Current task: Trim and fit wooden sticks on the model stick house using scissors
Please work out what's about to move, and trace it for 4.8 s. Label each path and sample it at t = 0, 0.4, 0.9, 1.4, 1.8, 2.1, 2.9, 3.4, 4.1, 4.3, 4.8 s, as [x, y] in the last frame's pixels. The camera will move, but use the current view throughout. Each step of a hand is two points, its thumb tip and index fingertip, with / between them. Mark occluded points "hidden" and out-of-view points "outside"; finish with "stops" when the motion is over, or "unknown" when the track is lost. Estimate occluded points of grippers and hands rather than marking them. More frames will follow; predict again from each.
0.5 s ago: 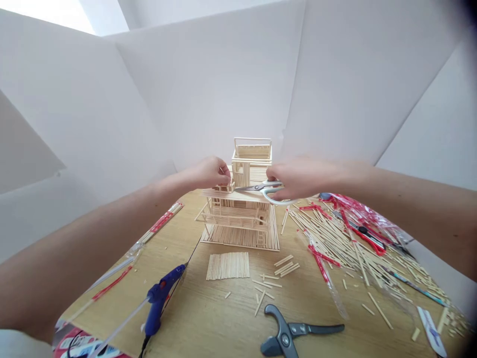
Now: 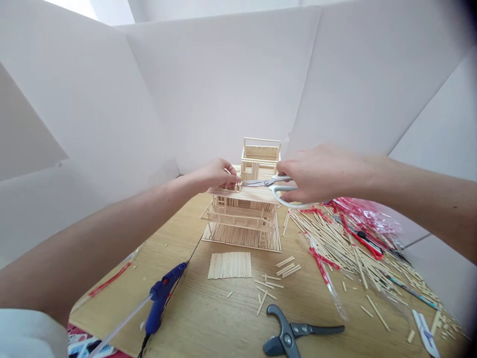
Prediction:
white-handled scissors: [273, 184] [255, 183] [237, 186] [251, 177] [265, 184] [264, 189] [259, 202] [260, 200] stops
left hand: [241, 181]/[235, 180] [240, 182]/[234, 181] [238, 182]/[234, 182] [235, 177]/[239, 177] [236, 171]/[238, 173] [226, 154]/[229, 157] [244, 268]/[241, 273] [228, 187]/[229, 191] [230, 191]/[230, 197] [231, 191]/[229, 197] [233, 181]/[241, 181]
right hand: [283, 196]/[291, 187] [245, 190]/[266, 181] [250, 195]/[254, 190] [261, 189]/[273, 182] [273, 196]/[287, 187] [273, 203]/[288, 193] [265, 217]/[281, 216] [268, 213]/[282, 208] [274, 213]/[286, 210] [276, 212]/[286, 209] [268, 212]/[283, 210]

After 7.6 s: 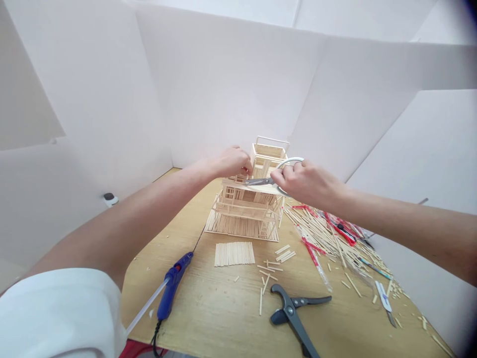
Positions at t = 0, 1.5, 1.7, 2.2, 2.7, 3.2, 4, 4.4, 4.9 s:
white-handled scissors: [273, 180] [338, 261] [339, 272] [337, 287] [335, 291] [330, 294] [295, 298] [299, 310] [318, 304]
short wooden stick piece: hidden [245, 160] [244, 158] [248, 159] [241, 157] [246, 197] [258, 284] [268, 295] hidden
left hand: [246, 173]/[247, 179] [250, 166]/[247, 170] [248, 167]/[247, 169] [249, 165]/[248, 167] [245, 158]/[244, 162] [267, 200]/[262, 211] [266, 292]/[263, 290] [278, 306]/[268, 313] [265, 298]/[256, 294]
right hand: [290, 177]/[281, 181] [347, 271]/[352, 270] [345, 286]/[349, 285] [343, 303]/[347, 299] [342, 307]/[345, 306] [330, 308]/[339, 312] [306, 314]/[307, 298] [312, 337]/[313, 317] [322, 326]/[328, 318]

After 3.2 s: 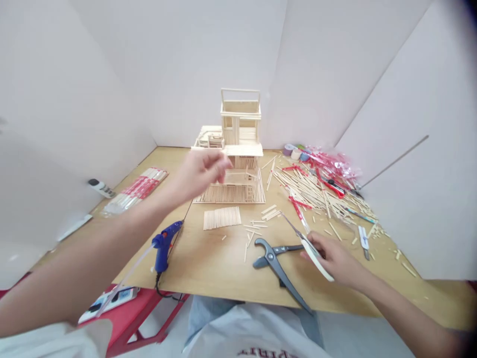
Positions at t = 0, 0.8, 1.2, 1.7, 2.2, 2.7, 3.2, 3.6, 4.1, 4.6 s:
white-handled scissors: [305, 242] [272, 249] [274, 257] [291, 251] [262, 166] [229, 145] [224, 149] [223, 153] [224, 139] [222, 152]
short wooden stick piece: [219, 164] [238, 240] [241, 248] hidden hidden hidden hidden hidden hidden hidden
left hand: [228, 162]/[227, 174] [243, 246]/[244, 245] [247, 255]/[243, 261] [247, 251]/[240, 249] unknown
right hand: [302, 253]/[311, 255] [280, 259]/[283, 247] [283, 275]/[287, 261] [292, 267]/[299, 261] [269, 178]/[278, 172] [236, 154]/[249, 150] [227, 156]/[243, 154] [226, 161]/[243, 159] [226, 150]/[241, 152] [223, 162]/[243, 161]

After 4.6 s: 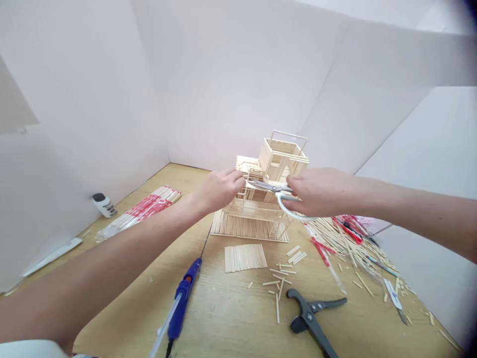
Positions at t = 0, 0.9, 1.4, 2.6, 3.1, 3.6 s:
right hand: [281, 201]/[298, 202] [287, 202]/[305, 206] [279, 203]/[297, 214] stops

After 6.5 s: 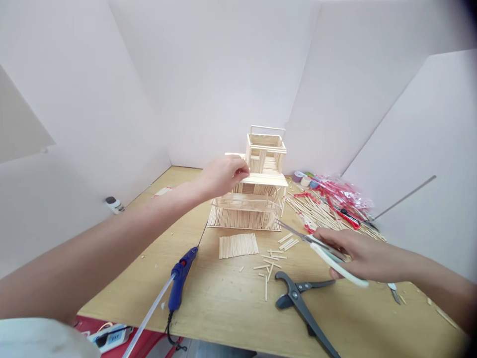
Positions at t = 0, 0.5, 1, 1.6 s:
white-handled scissors: [312, 243] [303, 248] [306, 230] [268, 186]
left hand: [245, 175]/[247, 182] [270, 229]/[271, 230] [238, 171]/[247, 169] [232, 176]/[232, 177]
right hand: [326, 271]/[328, 260] [315, 277]/[317, 266] [312, 253]/[323, 248] [267, 203]/[284, 198]

